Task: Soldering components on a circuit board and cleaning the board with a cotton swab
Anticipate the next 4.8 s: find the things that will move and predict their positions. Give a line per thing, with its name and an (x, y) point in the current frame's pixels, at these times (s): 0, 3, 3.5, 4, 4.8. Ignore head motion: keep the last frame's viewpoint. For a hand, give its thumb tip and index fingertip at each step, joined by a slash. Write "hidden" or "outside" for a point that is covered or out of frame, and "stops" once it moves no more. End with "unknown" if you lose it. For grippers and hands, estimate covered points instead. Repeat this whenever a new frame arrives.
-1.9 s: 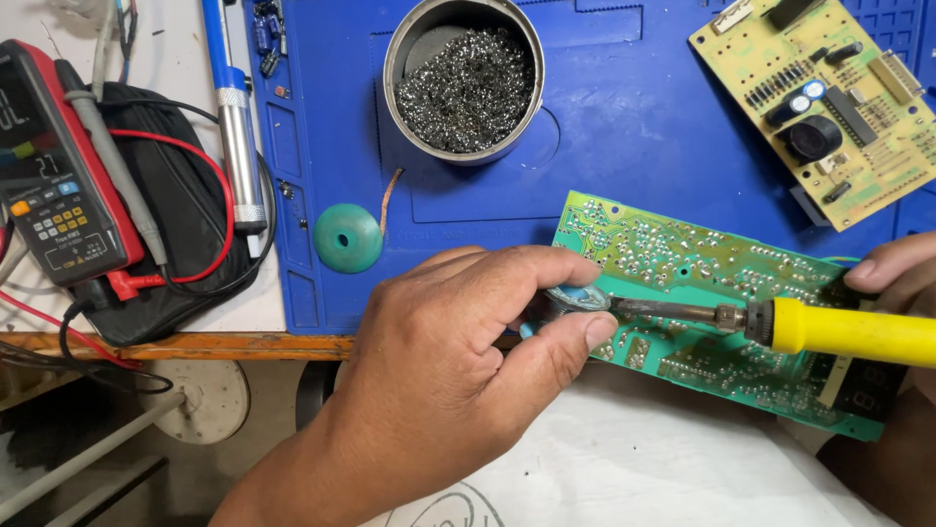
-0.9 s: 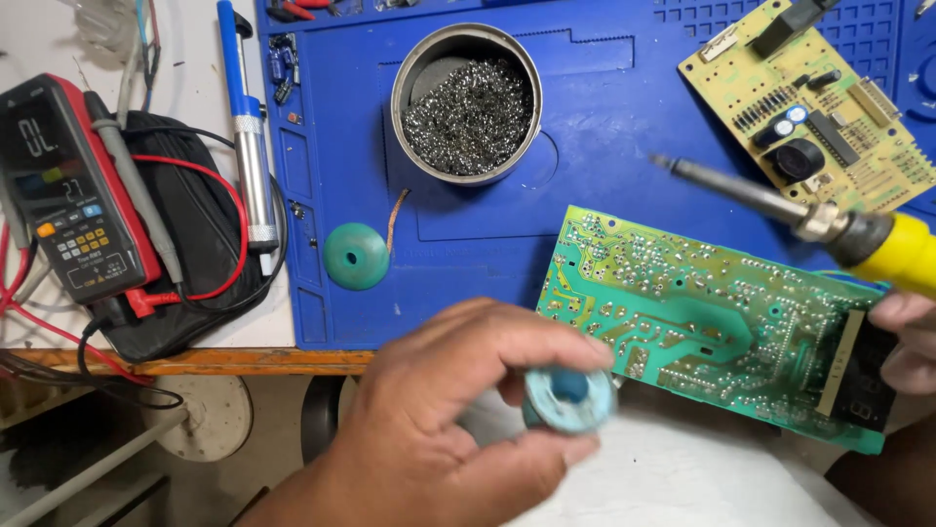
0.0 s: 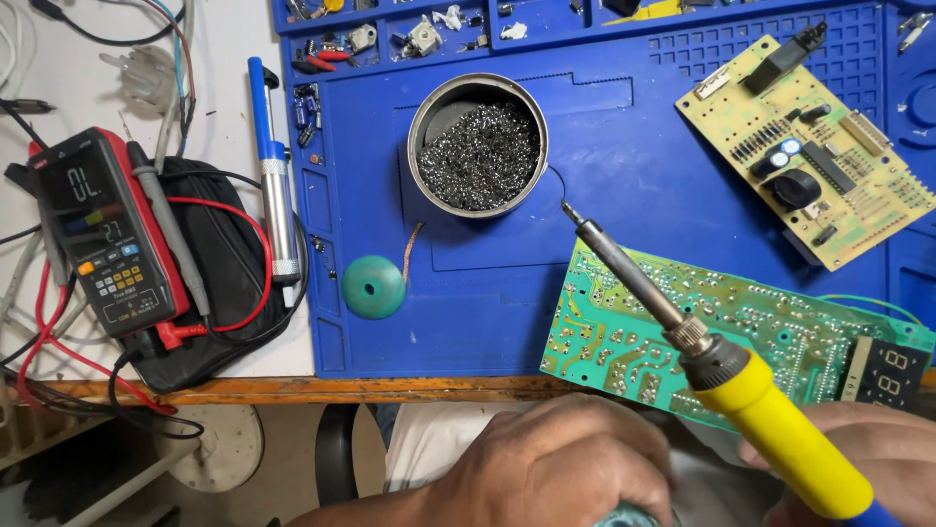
yellow and blue soldering iron: (760, 410) (861, 428) (851, 418) (839, 405) (841, 404)
light blue solder wire spool: (626, 518) (521, 399) (536, 371) (540, 364) (545, 366)
left hand: (647, 514)/(664, 517) (524, 372)/(549, 350) (538, 347)/(563, 323) (549, 341)/(565, 316) (551, 344)/(573, 315)
right hand: outside/(762, 498) (914, 339)/(895, 355) unknown

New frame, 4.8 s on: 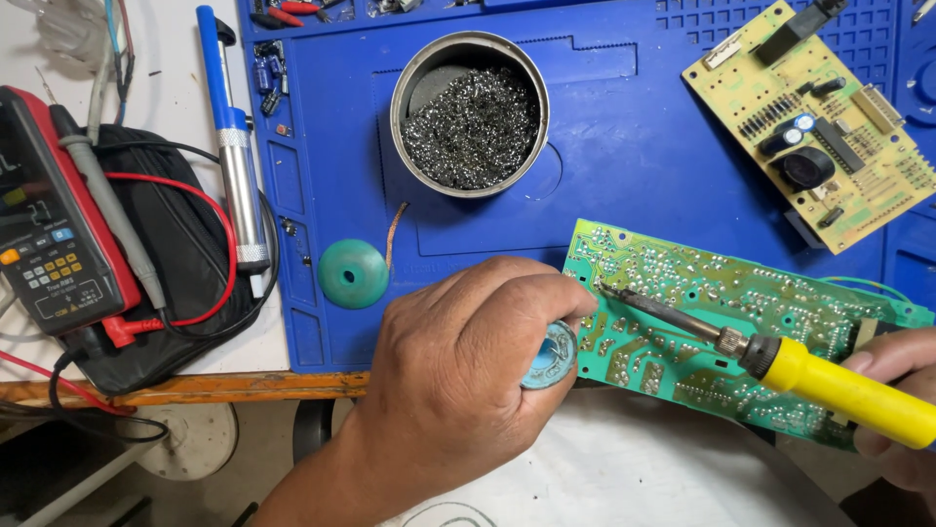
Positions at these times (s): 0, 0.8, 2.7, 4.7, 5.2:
yellow and blue soldering iron: (819, 381) hidden (823, 382) hidden outside
light blue solder wire spool: (547, 356) (565, 355) (587, 346) (347, 265) (386, 236)
left hand: (551, 332)/(578, 302) (566, 331)/(595, 303) (566, 325)/(611, 288) (401, 235)/(356, 202) (414, 243)/(381, 190)

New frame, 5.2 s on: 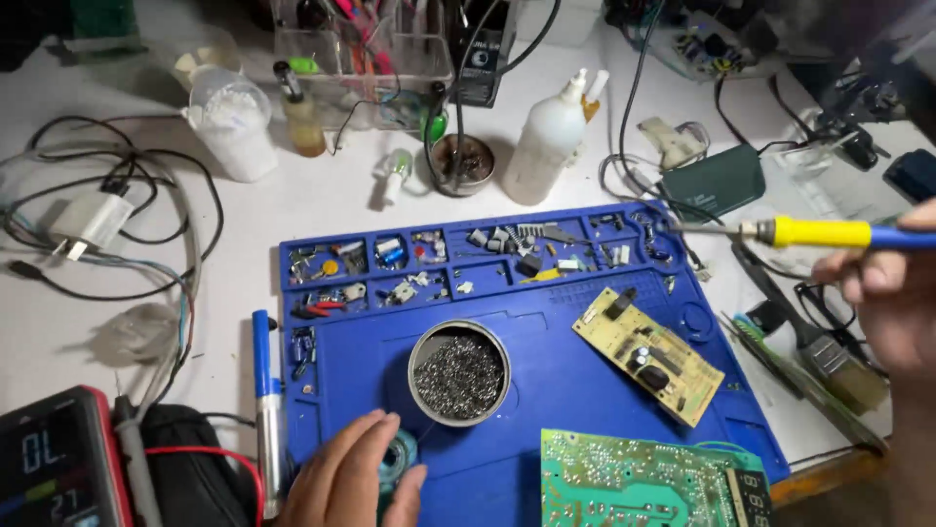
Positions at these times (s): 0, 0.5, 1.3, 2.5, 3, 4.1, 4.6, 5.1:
yellow and blue soldering iron: (816, 233) (773, 46) (491, 133) (510, 135) (541, 308) outside outside hidden
light blue solder wire spool: (395, 457) (416, 425) (395, 432) stops
left hand: (414, 458)/(392, 419) (447, 461)/(420, 422) (419, 479)/(403, 443) (426, 489)/(418, 449) (450, 480)/(449, 426) (457, 472)/(441, 419) (454, 461)/(442, 418) (436, 464)/(430, 421)
right hand: outside/(904, 225) (926, 15)/(867, 23) (507, 108)/(517, 155) (544, 92)/(547, 156) (567, 225)/(565, 262) outside outside (845, 135)/(744, 176)

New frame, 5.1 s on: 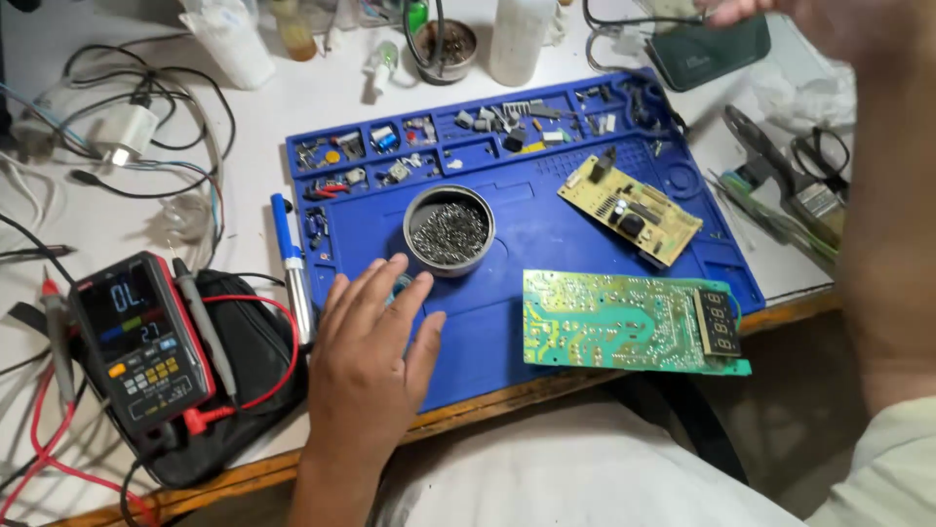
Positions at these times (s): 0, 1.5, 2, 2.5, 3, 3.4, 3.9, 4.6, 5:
green circuit board with digit display: (632, 322) (645, 332) (652, 330) (650, 330) (648, 333) (650, 331) stops
left hand: (437, 315)/(427, 278) (544, 395)/(548, 325) (562, 393)/(548, 325) (563, 394)/(540, 319) (564, 395)/(548, 330) (569, 393)/(554, 333) (569, 392)/(552, 329) (576, 402)/(539, 320) (583, 401)/(536, 313)
right hand: outside/(727, 31) (734, 393)/(764, 280) (737, 395)/(772, 276) (738, 398)/(762, 271) (734, 400)/(767, 277) (734, 395)/(768, 284) (739, 400)/(773, 282) (757, 407)/(772, 274) (756, 402)/(763, 265)

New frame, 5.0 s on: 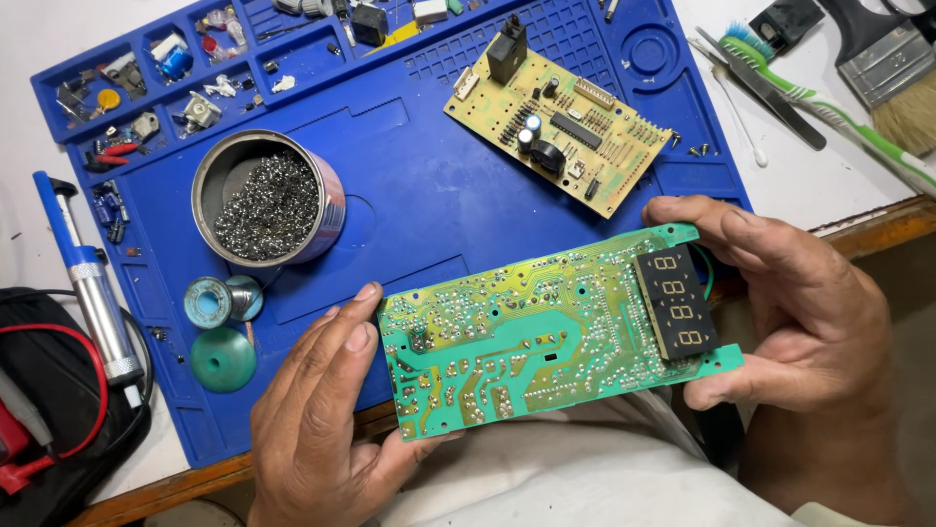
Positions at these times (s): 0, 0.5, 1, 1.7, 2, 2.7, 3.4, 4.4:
green circuit board with digit display: (556, 331) (554, 324) (560, 330) (552, 286) (542, 287) (537, 294) stops
left hand: (460, 423)/(364, 333) (464, 418)/(370, 320) (453, 440)/(362, 313) (396, 375)/(397, 324) (402, 370)/(388, 325) (406, 380)/(377, 332) (403, 376)/(373, 320) (393, 363)/(375, 311)
right hand: (700, 414)/(732, 220) (692, 394)/(695, 218) (728, 385)/(700, 213) (710, 218)/(697, 206) (692, 216)/(684, 197) (690, 228)/(689, 214) (682, 232)/(682, 221) (680, 235)/(680, 220)

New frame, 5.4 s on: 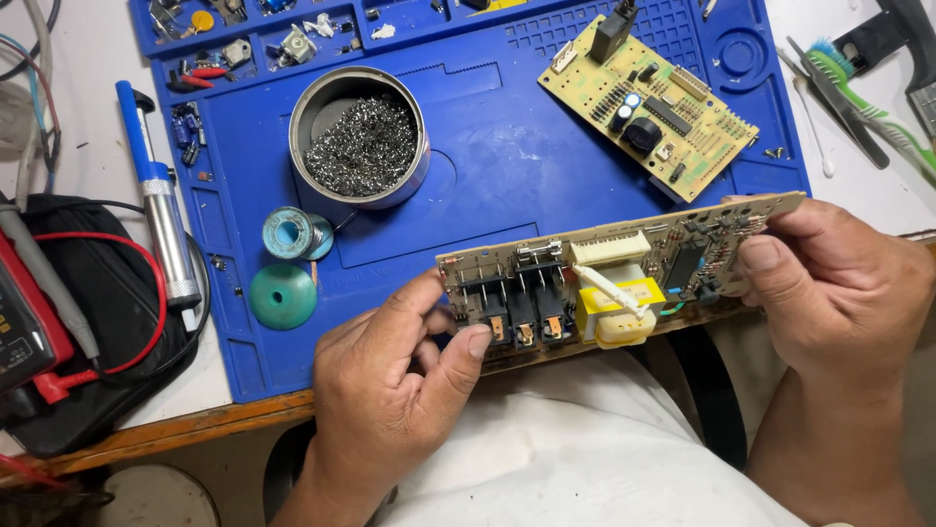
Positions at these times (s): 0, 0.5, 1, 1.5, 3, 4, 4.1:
green circuit board with digit display: (614, 275) (641, 290) (644, 296) (646, 302) (648, 308) (605, 258) (602, 259)
left hand: (479, 332)/(445, 275) (486, 361)/(454, 291) (493, 360)/(463, 299) (475, 353)/(460, 304) (456, 344)/(461, 307) (472, 311)/(428, 240) (470, 308)/(424, 234)
right hand: (756, 234)/(751, 204) (776, 260)/(789, 214) (790, 287)/(780, 232) (789, 284)/(785, 237) (783, 287)/(798, 245) (731, 249)/(731, 199) (725, 248)/(719, 197)

